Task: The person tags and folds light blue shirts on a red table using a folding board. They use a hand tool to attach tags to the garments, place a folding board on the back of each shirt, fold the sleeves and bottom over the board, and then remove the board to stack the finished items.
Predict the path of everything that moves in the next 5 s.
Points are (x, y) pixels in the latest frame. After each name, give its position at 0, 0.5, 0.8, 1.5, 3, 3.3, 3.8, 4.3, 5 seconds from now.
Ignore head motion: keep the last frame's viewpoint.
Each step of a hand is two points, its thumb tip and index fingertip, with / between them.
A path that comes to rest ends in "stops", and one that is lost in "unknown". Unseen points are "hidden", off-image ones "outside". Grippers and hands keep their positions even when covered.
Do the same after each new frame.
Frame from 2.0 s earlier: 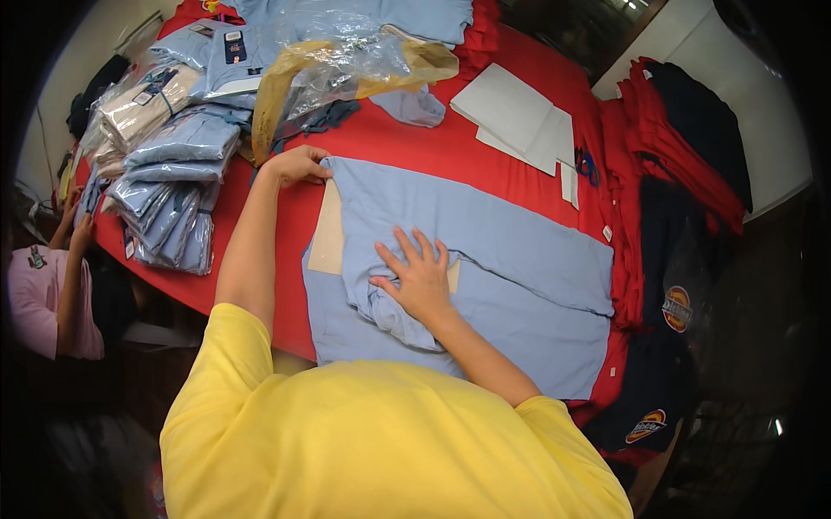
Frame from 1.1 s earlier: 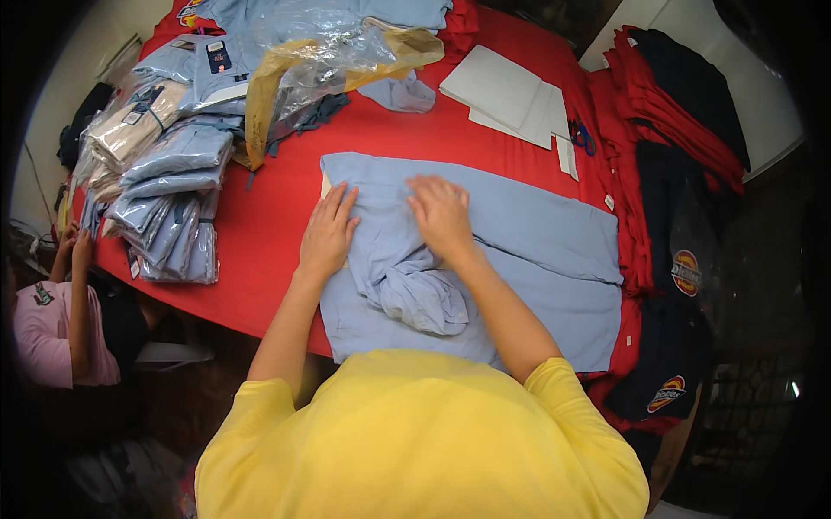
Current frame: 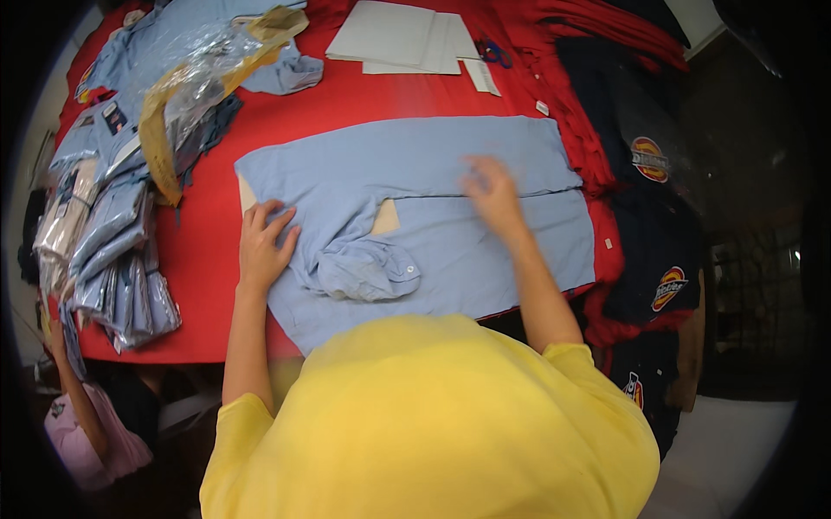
light blue shirt: (415, 227) (413, 230) (404, 237) (406, 231) (384, 187) (401, 187) (412, 176) (405, 177) (382, 184)
left hand: (291, 231)/(290, 211) (291, 230)/(297, 218) (281, 219)/(288, 212) (286, 239)/(291, 226) (263, 173)/(278, 193) (275, 200)/(263, 191) (278, 187)/(271, 179) (270, 189)/(259, 186) (271, 189)/(263, 189)
right hand: (463, 180)/(468, 161) (379, 310)/(363, 289) (416, 228)/(396, 217) (404, 309)/(401, 293) (394, 92)/(344, 121) (508, 251)/(511, 230) (582, 137)/(581, 132) (545, 131)/(552, 122) (383, 103)/(378, 84)

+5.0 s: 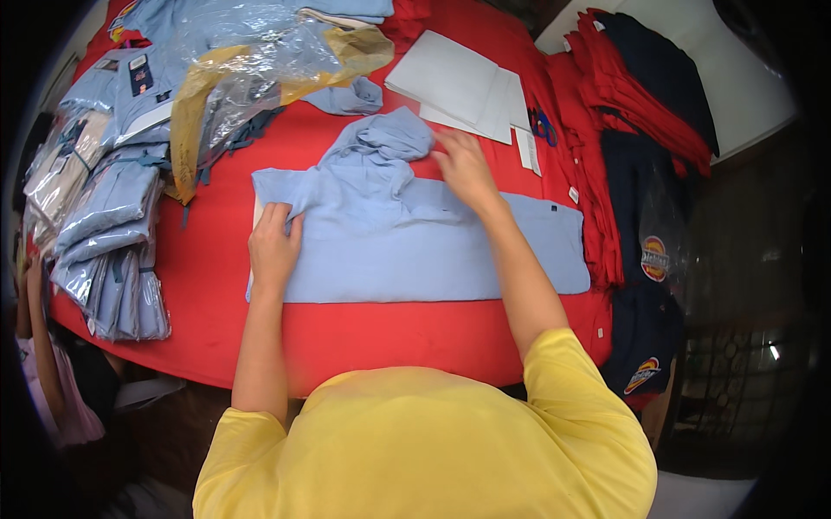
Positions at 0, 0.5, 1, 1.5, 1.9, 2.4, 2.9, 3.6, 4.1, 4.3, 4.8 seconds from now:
light blue shirt: (415, 244) (406, 240) (429, 244) (431, 246) (430, 246) (428, 244) (409, 243) (399, 242) (321, 234) (326, 231) (366, 241)
left hand: (298, 216)/(289, 213) (287, 236)/(290, 222) (278, 245)/(295, 239) (423, 246)/(430, 224) (419, 248)/(425, 228) (442, 272)/(457, 248) (446, 269)/(448, 230) (487, 270)/(478, 237) (262, 224)/(245, 212) (260, 215)/(243, 212) (288, 250)/(285, 240)
right hand: (435, 157)/(434, 135) (486, 141)/(455, 111) (490, 275)/(486, 261) (453, 242)/(449, 225) (456, 243)/(453, 229) (566, 265)/(588, 264) (511, 257)/(520, 237) (508, 255)/(514, 249) (451, 268)/(444, 258) (417, 244)/(416, 227) (408, 248)/(406, 217)

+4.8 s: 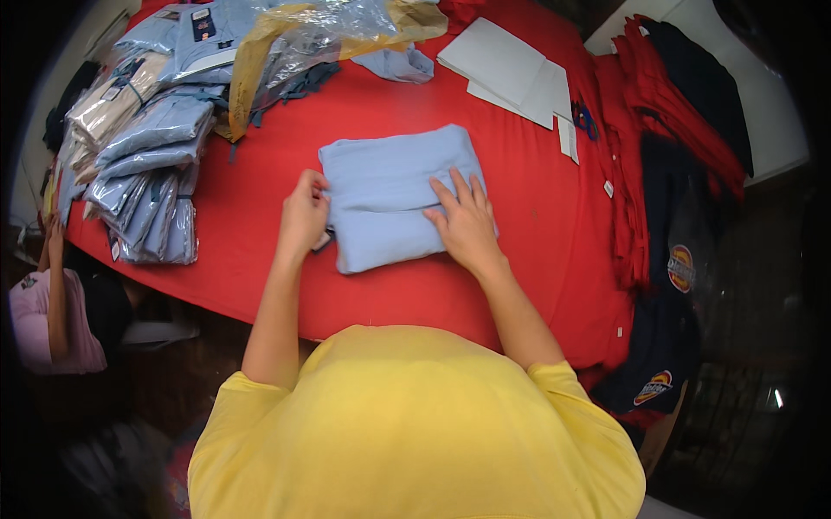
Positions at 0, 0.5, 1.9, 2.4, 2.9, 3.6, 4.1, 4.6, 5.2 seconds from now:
light blue shirt: (400, 197) (457, 183) (458, 190) (457, 189) (457, 187) (450, 186) (459, 190) (465, 181) (416, 229)
left hand: (323, 198)/(322, 188) (397, 225)/(390, 215) (393, 220)/(389, 196) (427, 249)/(449, 230) (426, 250)/(446, 238) (422, 252)/(436, 245) (384, 212)/(371, 201) (382, 170)/(400, 160) (380, 144)/(386, 130)
right hand: (440, 208)/(441, 179) (452, 208)/(459, 183) (469, 262)/(471, 259) (466, 317)/(469, 316) (525, 172)/(542, 144) (458, 167)/(489, 138) (476, 276)/(481, 251) (545, 238)/(529, 219) (483, 170)/(470, 167)

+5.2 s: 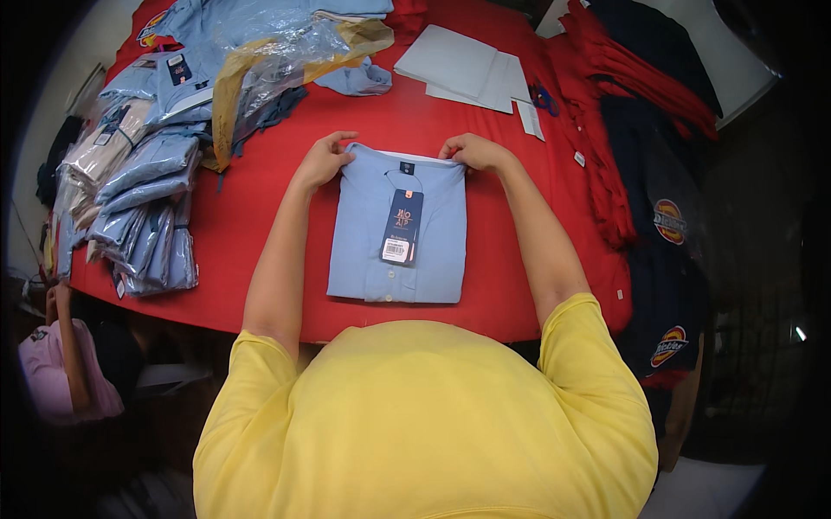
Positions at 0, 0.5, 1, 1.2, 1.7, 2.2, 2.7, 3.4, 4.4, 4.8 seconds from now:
light blue shirt: (400, 228) (401, 228) (399, 233) (401, 230) (402, 235) (402, 233) (401, 233) (394, 235) (227, 254) (227, 254)
clear plastic bag with yellow tape: (286, 65) (286, 65) (286, 65) (286, 65) (286, 65) (286, 65) (286, 65) (286, 65) (284, 64) (206, 99)
left hand: (354, 155)/(357, 142) (354, 153)/(360, 150) (361, 157)/(359, 152) (364, 146)/(363, 141) (370, 155)/(365, 145) (366, 158)/(369, 145) (368, 155)/(369, 143) (347, 159)/(356, 148) (299, 150)/(277, 139) (311, 150)/(283, 143)
right hand: (453, 163)/(441, 162) (451, 163)/(446, 163) (448, 166)/(446, 168) (454, 168)/(453, 170) (458, 168)/(455, 169) (460, 165)/(456, 165) (460, 167)/(457, 166) (446, 173)/(440, 166) (350, 88)/(368, 64) (224, 116)/(224, 93)

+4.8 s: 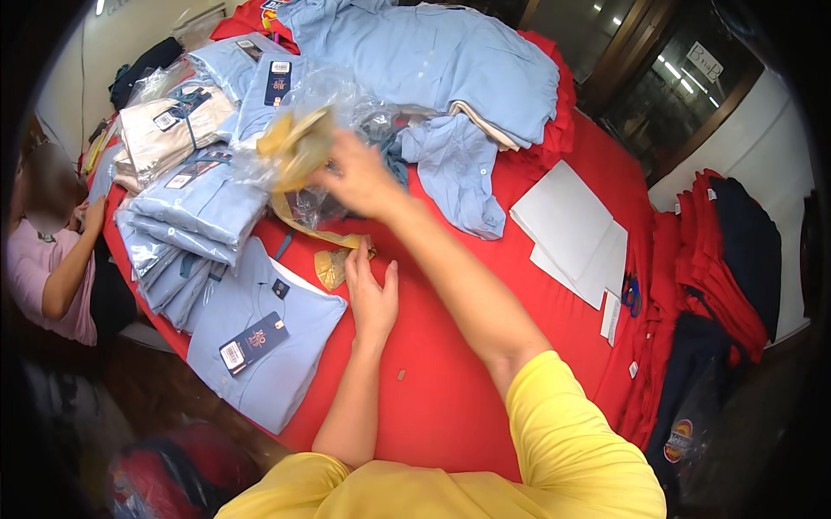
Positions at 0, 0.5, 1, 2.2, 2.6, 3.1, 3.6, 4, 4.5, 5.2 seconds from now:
light blue shirt: (435, 62) (435, 62) (443, 58) outside (584, 432) (524, 407) (494, 394) (493, 392) stops
clear plastic bag with yellow tape: (299, 156) (312, 168) (380, 198) stops
black thread snips: hidden hidden hidden hidden hidden hidden hidden (536, 376) (478, 411) (469, 420)
left hand: (393, 267)/(366, 242) (377, 263)/(354, 243) (389, 260)/(374, 240) (483, 501)/(494, 488) (372, 383)/(451, 355) (447, 416)/(470, 400) (442, 407)/(449, 391) (457, 409)/(453, 395) (453, 405)/(447, 403) (453, 407)/(445, 404)
right hand: (313, 181)/(324, 146) (331, 214)/(322, 170) (535, 121)/(538, 110) unknown

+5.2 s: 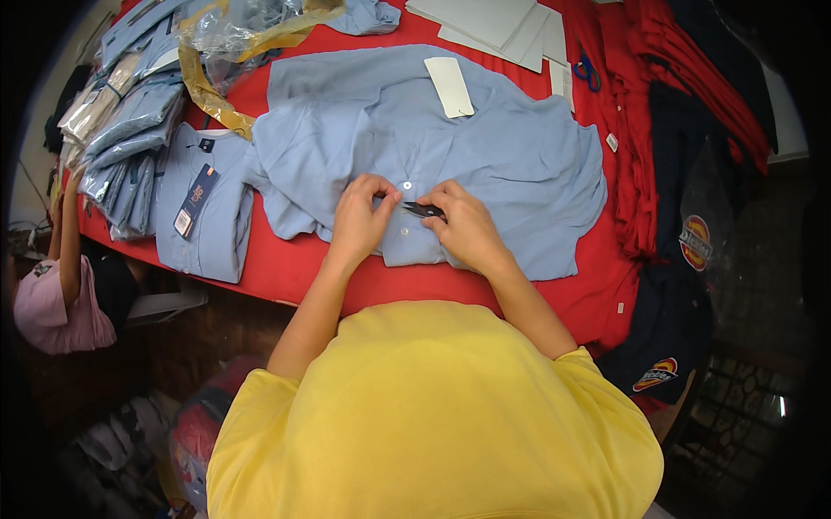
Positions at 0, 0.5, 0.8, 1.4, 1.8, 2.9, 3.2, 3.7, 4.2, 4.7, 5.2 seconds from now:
light blue shirt: (426, 156) (426, 155) (424, 156) (425, 161) (428, 161) (427, 159) (428, 155) (500, 112) (763, 84) (463, 176) (475, 167)
black thread snips: (423, 210) (421, 211) (449, 191) (437, 225) (424, 238) (594, 148) (556, 130) hidden hidden hidden hidden
left hand: (396, 196)/(389, 196) (395, 195)/(387, 194) (339, 271)/(330, 272) (411, 243)/(396, 233) (401, 244)/(395, 239) (298, 201)/(296, 192) (338, 111)/(332, 93) (248, 13)/outside unknown
right hand: (431, 220)/(426, 203) (429, 220)/(421, 205) (447, 205)/(447, 181) (428, 238)/(429, 215) (438, 245)/(431, 232) (585, 147)/(584, 136) (546, 131)/(555, 120) (748, 154)/(738, 156) unknown

